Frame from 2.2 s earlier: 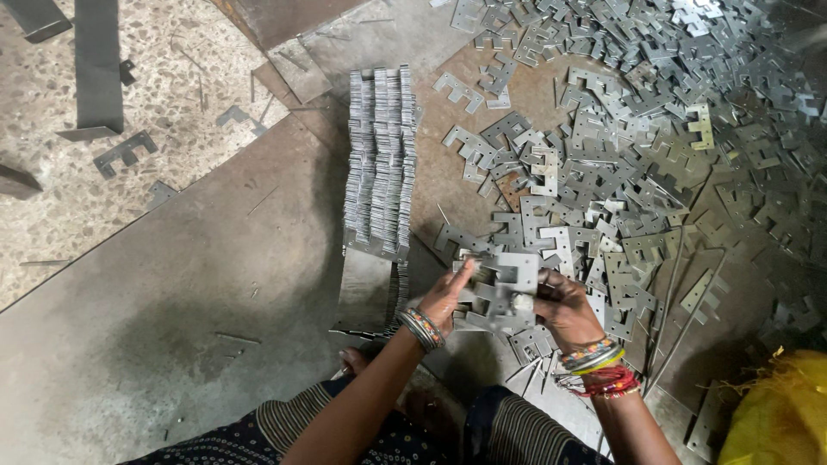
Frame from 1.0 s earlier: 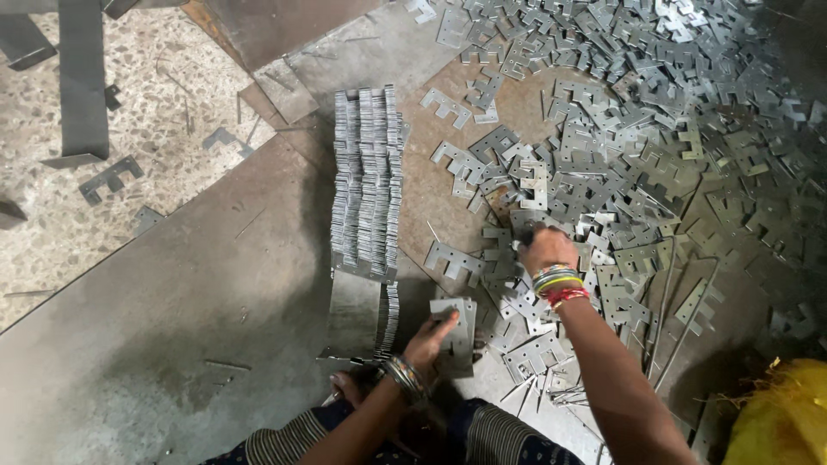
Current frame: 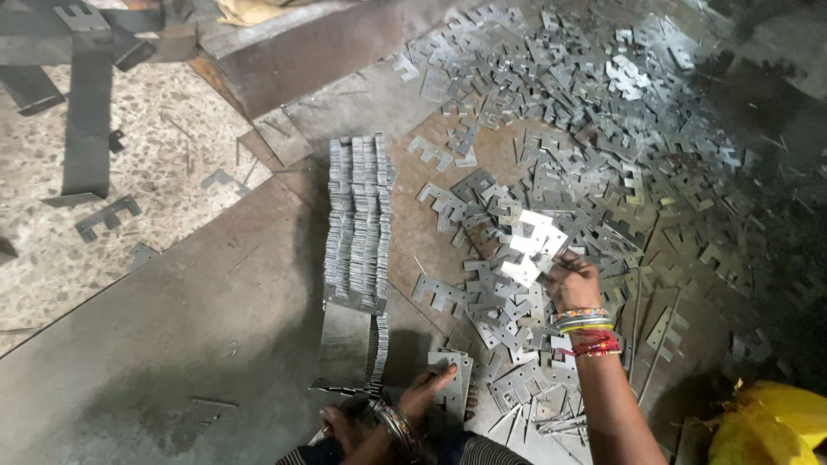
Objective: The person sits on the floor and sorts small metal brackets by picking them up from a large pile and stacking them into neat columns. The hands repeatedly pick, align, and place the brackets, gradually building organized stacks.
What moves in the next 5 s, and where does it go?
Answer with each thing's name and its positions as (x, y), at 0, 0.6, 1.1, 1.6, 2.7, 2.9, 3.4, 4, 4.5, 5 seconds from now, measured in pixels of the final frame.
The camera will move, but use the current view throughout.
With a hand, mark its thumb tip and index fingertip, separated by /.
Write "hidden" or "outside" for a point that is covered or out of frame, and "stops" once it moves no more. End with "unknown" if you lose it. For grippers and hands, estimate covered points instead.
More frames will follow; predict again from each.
bundle of E-shaped metal plates: (448, 385) (429, 364) (446, 360) (464, 374) (442, 356) (443, 354) (436, 358) (437, 369) stops
left hand: (445, 368)/(453, 370) (448, 345)/(449, 347) (441, 341)/(455, 350) (446, 338)/(478, 352) (423, 324)/(449, 328) (418, 320)/(450, 329) (404, 322)/(448, 335) (413, 323)/(455, 342) (423, 325)/(451, 346) (429, 326)/(451, 344)
right hand: (552, 270)/(559, 256) (530, 145)/(521, 141) (581, 239)/(575, 228) (574, 323)/(599, 310) (500, 298)/(511, 285) (502, 311)/(500, 299) (463, 302)/(456, 280) (491, 316)/(513, 298) (496, 351)/(502, 345) (504, 354)/(490, 337)

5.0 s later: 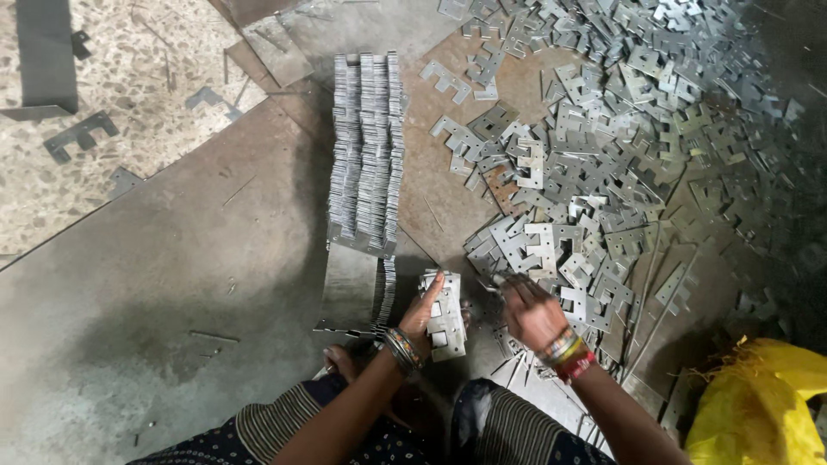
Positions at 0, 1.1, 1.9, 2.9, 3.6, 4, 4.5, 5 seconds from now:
light grey E-shaped metal plate: hidden hidden hidden hidden (531, 290) (539, 290) (494, 291) hidden
left hand: (438, 272)/(459, 292) (445, 285)/(462, 298) (436, 279)/(461, 296) (447, 297)/(468, 293) (446, 291)/(463, 298) (449, 294)/(464, 302) (441, 283)/(461, 290) (449, 299)/(462, 295)
right hand: (512, 305)/(499, 286) (520, 299)/(524, 279) (503, 297)/(498, 284) (511, 288)/(518, 267) (520, 296)/(538, 278) (533, 301)/(541, 292) (511, 306)/(508, 290) (548, 271)/(542, 243)

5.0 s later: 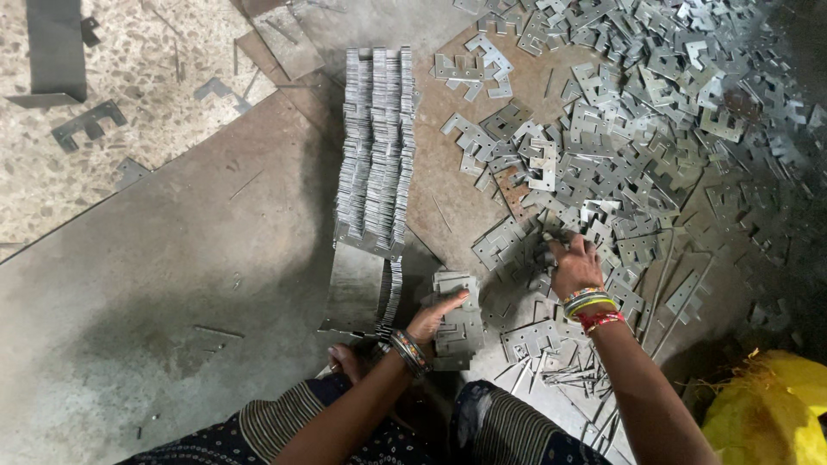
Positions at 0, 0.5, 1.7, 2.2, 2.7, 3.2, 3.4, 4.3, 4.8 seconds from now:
bundle of E-shaped metal plates: (456, 319) (461, 315) (449, 312) (451, 312) (447, 321) (446, 327) (447, 325) (411, 304) (408, 275)
left hand: (456, 295)/(470, 291) (459, 286)/(470, 287) (447, 286)/(467, 290) (450, 290)/(468, 294) (450, 298)/(466, 310) (445, 292)/(464, 301) (451, 305)/(466, 307) (430, 298)/(431, 284) (391, 298)/(404, 261)
right hand: (558, 271)/(554, 242) (489, 312)/(490, 306) (526, 300)/(528, 266) (522, 274)/(510, 244) (523, 252)/(504, 242) (487, 266)/(509, 248) (501, 276)/(509, 263) (502, 177)/(500, 164) (400, 297)/(418, 241)

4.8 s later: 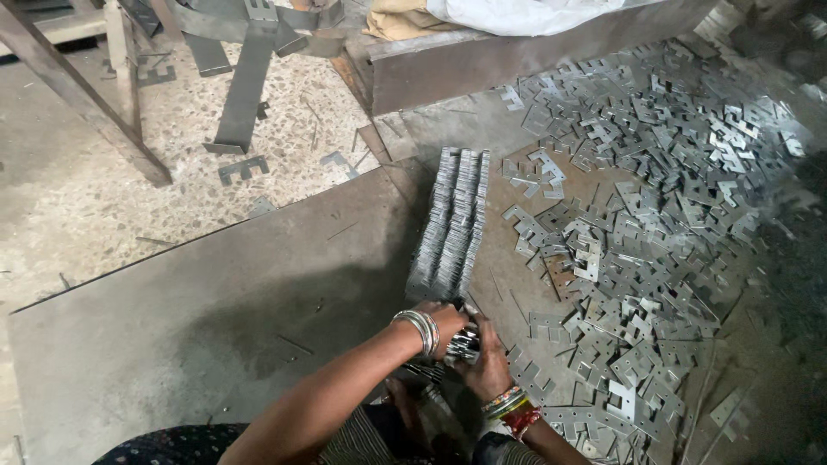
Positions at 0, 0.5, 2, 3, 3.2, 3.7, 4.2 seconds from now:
bundle of E-shaped metal plates: (461, 336) (442, 311) hidden hidden hidden hidden hidden
dark E-shaped metal plate: hidden hidden hidden hidden hidden (687, 414) (648, 419)
left hand: (445, 354)/(459, 324) (423, 326)/(396, 256) (460, 329)/(439, 258) (561, 347)/(561, 319) (550, 377)/(558, 369) (567, 395)/(564, 378) (568, 392)/(565, 369)
right hand: (452, 355)/(473, 307) (454, 341)/(480, 306) (532, 357)/(548, 321) (645, 356)/(636, 346) outside (663, 427)/(682, 426) (640, 433)/(658, 430)

